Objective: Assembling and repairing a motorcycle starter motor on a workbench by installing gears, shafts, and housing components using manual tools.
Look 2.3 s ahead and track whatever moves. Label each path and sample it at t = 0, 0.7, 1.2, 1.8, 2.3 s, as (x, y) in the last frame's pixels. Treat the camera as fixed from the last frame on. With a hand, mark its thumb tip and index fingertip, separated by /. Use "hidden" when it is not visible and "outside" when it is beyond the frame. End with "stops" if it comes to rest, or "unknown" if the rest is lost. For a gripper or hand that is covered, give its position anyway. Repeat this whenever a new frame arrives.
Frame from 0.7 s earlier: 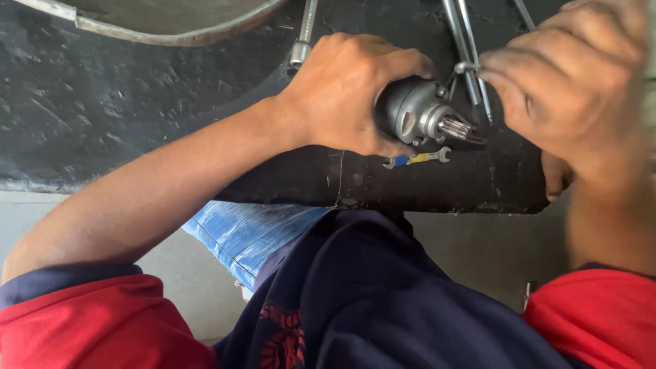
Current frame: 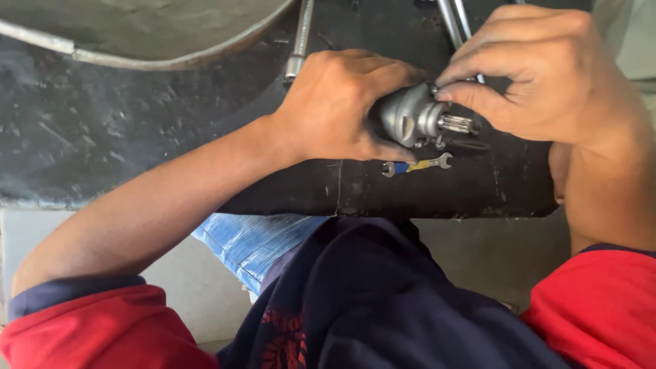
long steel bolt: (435, 91) (431, 80) (429, 78) (428, 76) (423, 79)
left hand: (405, 158)/(414, 75) (409, 157)/(408, 68) (389, 161)/(411, 67) (392, 158)/(396, 80) (391, 155)/(398, 78)
right hand: (448, 87)/(451, 78) (446, 83)/(446, 71) (446, 69)/(445, 68) (430, 73)/(443, 60) (441, 69)/(430, 61)

